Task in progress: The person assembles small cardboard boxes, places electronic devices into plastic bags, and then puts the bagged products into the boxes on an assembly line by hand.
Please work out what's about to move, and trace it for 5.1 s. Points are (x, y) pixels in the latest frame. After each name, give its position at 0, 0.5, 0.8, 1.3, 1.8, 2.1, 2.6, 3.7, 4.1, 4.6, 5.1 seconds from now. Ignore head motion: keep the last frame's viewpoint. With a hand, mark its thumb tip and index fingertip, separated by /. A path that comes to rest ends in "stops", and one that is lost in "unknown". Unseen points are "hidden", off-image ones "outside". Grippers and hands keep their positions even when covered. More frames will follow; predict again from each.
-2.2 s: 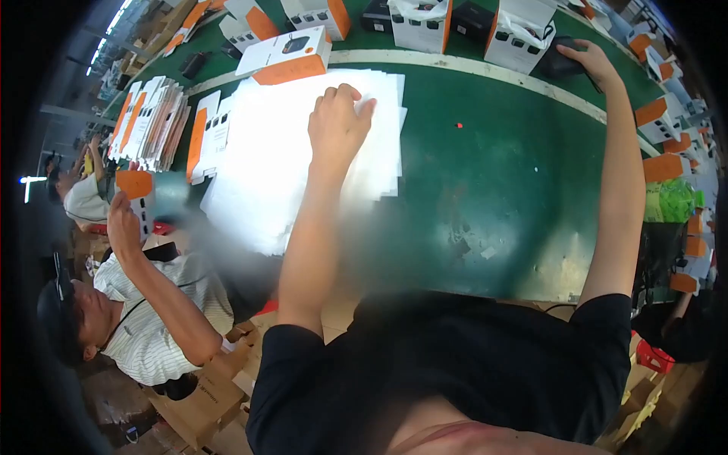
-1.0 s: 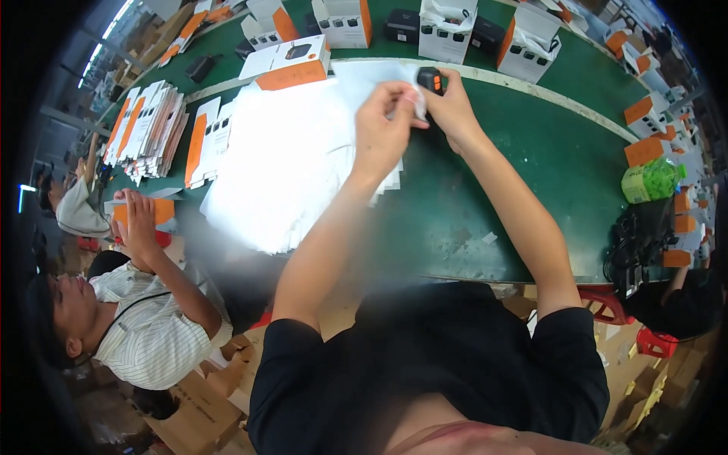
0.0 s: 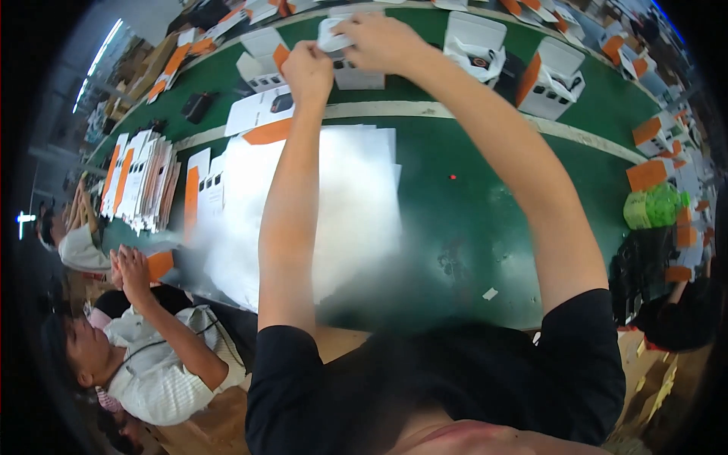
black portable speaker: (339, 34) (351, 40) (370, 55) hidden hidden hidden hidden hidden hidden hidden hidden
black portable speaker: (511, 72) (511, 72) (511, 72) (535, 48) (553, 30) (546, 94) (474, 131) (455, 63) (373, 37) hidden hidden
black portable speaker: (463, 70) (463, 70) (463, 70) (463, 70) (463, 70) (463, 70) (463, 70) (463, 70) (463, 70) (525, 74) (532, 82)
thin white plastic bag: (334, 35) (345, 40) (363, 54) hidden hidden hidden hidden hidden hidden hidden hidden
thin white plastic bag: hidden hidden hidden (350, 153) (355, 145) (369, 152) (369, 150) (420, 53) (367, 35) hidden hidden
white and orange product box: (357, 63) (368, 62) (377, 55) (411, 78) stops
white and orange product box: (264, 63) (264, 63) (264, 63) (264, 63) (264, 63) (264, 63) (264, 63) (264, 63) (379, 63) (407, 91) (407, 91)
left hand: (321, 48)/(318, 50) (331, 47)/(330, 52) (340, 47)/(340, 51) (368, 162)/(345, 155) (358, 150)/(354, 153) (374, 162)/(369, 161) (378, 143)/(369, 143) (317, 30)/(320, 30) (342, 47)/(340, 46) (350, 136)/(331, 133) (349, 153)/(342, 150)
right hand: (347, 50)/(340, 31) (359, 46)/(363, 32) (371, 69)/(378, 51) (537, 35)/(535, 28) (554, 34)/(562, 12) (548, 52)/(540, 36) (489, 95)/(466, 99) (421, 77)/(432, 36) (371, 55)/(372, 30) (526, 59)/(512, 35) (525, 81)/(520, 49)

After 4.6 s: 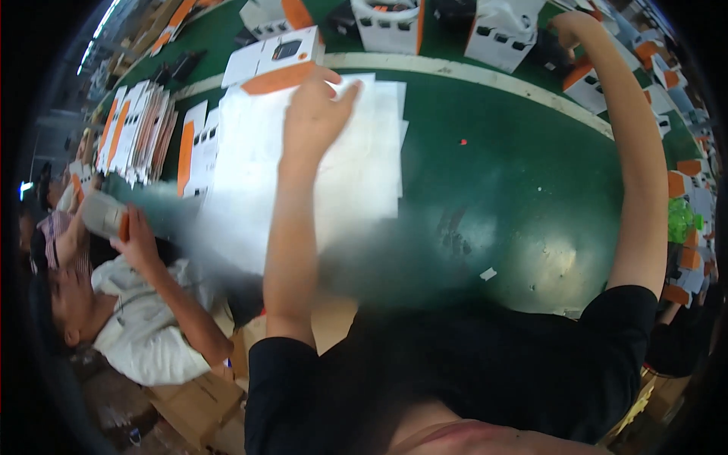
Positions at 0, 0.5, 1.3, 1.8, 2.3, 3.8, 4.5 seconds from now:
black portable speaker: (554, 51) (559, 60) (496, 66) (412, 82) outside hidden hidden
black portable speaker: (453, 11) (453, 11) (453, 11) (453, 11) (453, 11) outside (461, 55)
thin white plastic bag: hidden (350, 107) (368, 98) (390, 73) outside hidden hidden
thin white plastic bag: hidden hidden hidden hidden hidden (367, 107) (375, 91)
white and orange product box: (274, 16) (274, 16) (274, 16) (274, 16) (326, 22) (388, 33) (388, 33)
left hand: (356, 88)/(336, 84) (354, 106)/(347, 102) (357, 88)/(353, 84) (381, 56)/(385, 56) outside (365, 108)/(360, 108) (359, 85)/(358, 83)
right hand: (556, 38)/(543, 11) (552, 59)/(550, 27) (539, 48)/(515, 41) (444, 71)/(425, 57) outside unknown

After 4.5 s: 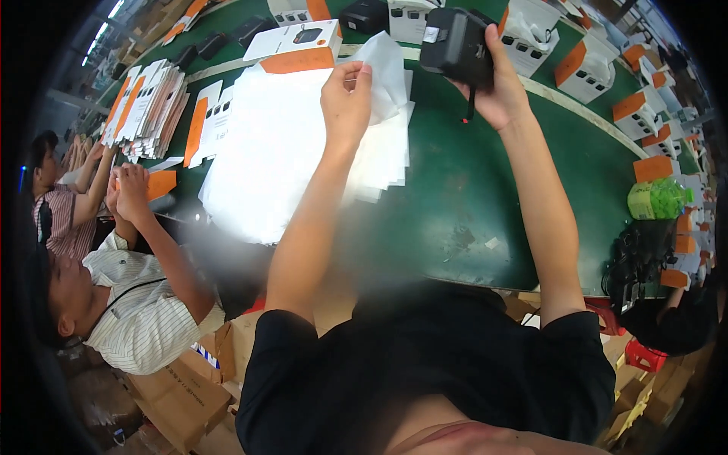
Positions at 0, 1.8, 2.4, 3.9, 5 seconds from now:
black portable speaker: (457, 48) outside outside hidden hidden
black portable speaker: (387, 4) (387, 4) (387, 4) (387, 4) (575, 7)
thin white plastic bag: (381, 74) outside outside hidden hidden
white and orange product box: (295, 45) (295, 45) (295, 45) (351, 26) (426, 45)
white and orange product box: (299, 10) (342, 16) (340, 20) (498, 51) (498, 51)
left hand: (368, 67)/(366, 68) outside (314, 2)/(318, 4) (313, 24)/(321, 19) (353, 101)/(342, 99)
right hand: (482, 33)/(453, 33) outside (341, 2)/outside (378, 58)/(375, 35) (568, 13)/outside

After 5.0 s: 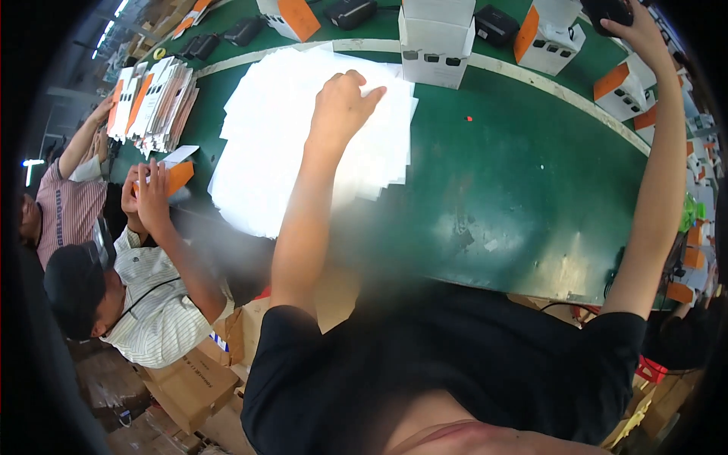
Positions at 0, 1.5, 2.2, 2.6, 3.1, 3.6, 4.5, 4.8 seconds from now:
black portable speaker: (606, 13) (499, 101) (496, 124) (515, 116) (519, 141) (462, 2) outside outside
black portable speaker: (496, 25) (496, 25) (496, 25) (496, 25) (496, 25) (496, 25) (585, 74) (605, 84)
black portable speaker: (350, 11) (350, 11) (350, 11) (350, 11) (350, 11) (350, 11) (350, 11) (478, 23)
thin white plastic bag: (366, 100) (449, 115) (466, 137) (481, 96) (488, 120) (449, 2) outside outside
white and orange product box: (436, 45) (436, 45) (436, 45) (436, 45) (436, 45) (444, 47) outside (437, 6)
left hand: (370, 94)/(360, 92) (448, 76)/(448, 88) (472, 99)/(453, 110) (466, 133)/(457, 117) (537, 145)/(531, 136) (411, 15)/(406, 14) outside (503, 24)/(487, 0)
right hand: (598, 18)/outside (511, 91)/(504, 89) (483, 121)/(499, 100) (500, 99)/(524, 100) (487, 143)/(513, 96) (470, 32)/outside (587, 62)/(583, 35) (600, 83)/(600, 65)

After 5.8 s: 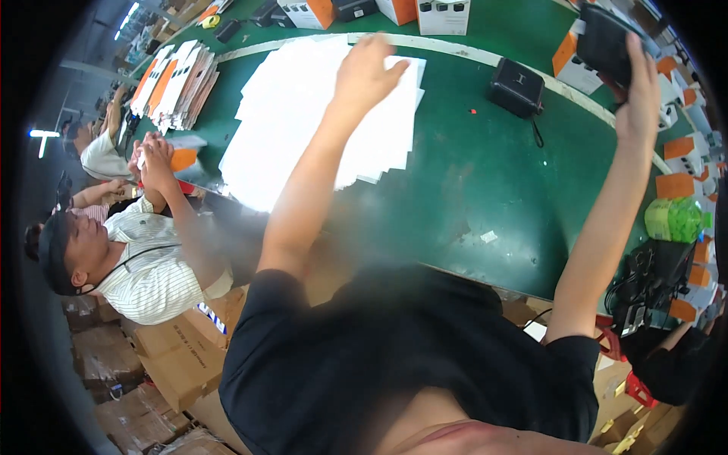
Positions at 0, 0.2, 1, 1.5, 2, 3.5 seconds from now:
black portable speaker: (611, 45) (574, 42) (470, 62) (427, 64) (443, 51) hidden
black portable speaker: (354, 7) (354, 7) (354, 7) (354, 7) (354, 7) (457, 2)
thin white plastic bag: hidden (375, 82) (422, 69) (422, 83) (437, 69) hidden
left hand: (410, 59)/(398, 47) (383, 74)/(372, 70) (457, 81)/(457, 82) (409, 51)/(408, 67) (430, 32)/(434, 42) outside
right hand: (634, 42)/(626, 39) (583, 30)/(577, 28) (461, 55)/(464, 57) (463, 45)/(450, 42) (441, 81)/(454, 38) (573, 31)/(562, 14)

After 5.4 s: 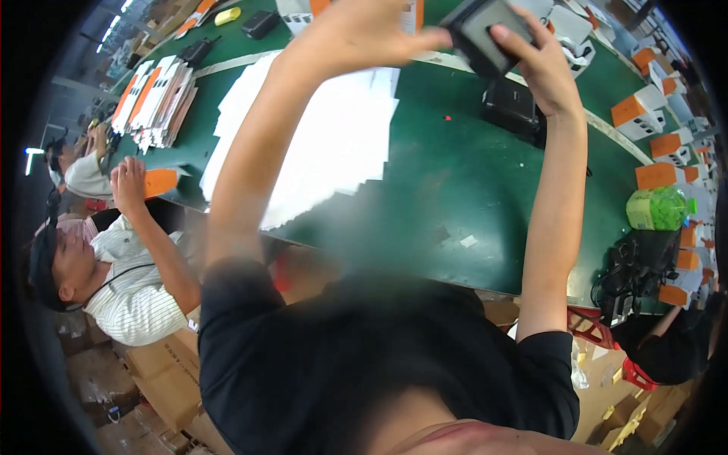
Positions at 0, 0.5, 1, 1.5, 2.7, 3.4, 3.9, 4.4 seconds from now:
black portable speaker: (489, 34) (490, 23) (409, 64) (444, 57) (394, 53) (372, 67) (503, 58) (531, 3)
thin white plastic bag: hidden (343, 73) (372, 68) (397, 45) (399, 68) (380, 94) (481, 74) outside
white and orange product box: (314, 7) (314, 7) (314, 7) (314, 7) (314, 7) (314, 7) (445, 12) (517, 35)
left hand: (433, 36)/outside (346, 72)/(342, 72) (366, 60)/(371, 60) (408, 71)/(408, 72) (383, 42)/(379, 58) (354, 52)/(362, 71) outside/(516, 16) outside/(489, 5)
right hand: (498, 32)/(499, 5) (497, 17)/(492, 12) (415, 43)/(408, 53) (455, 34)/(442, 40) (410, 60)/(409, 47) (389, 54)/(388, 63) (487, 66)/(497, 39) (532, 16)/outside

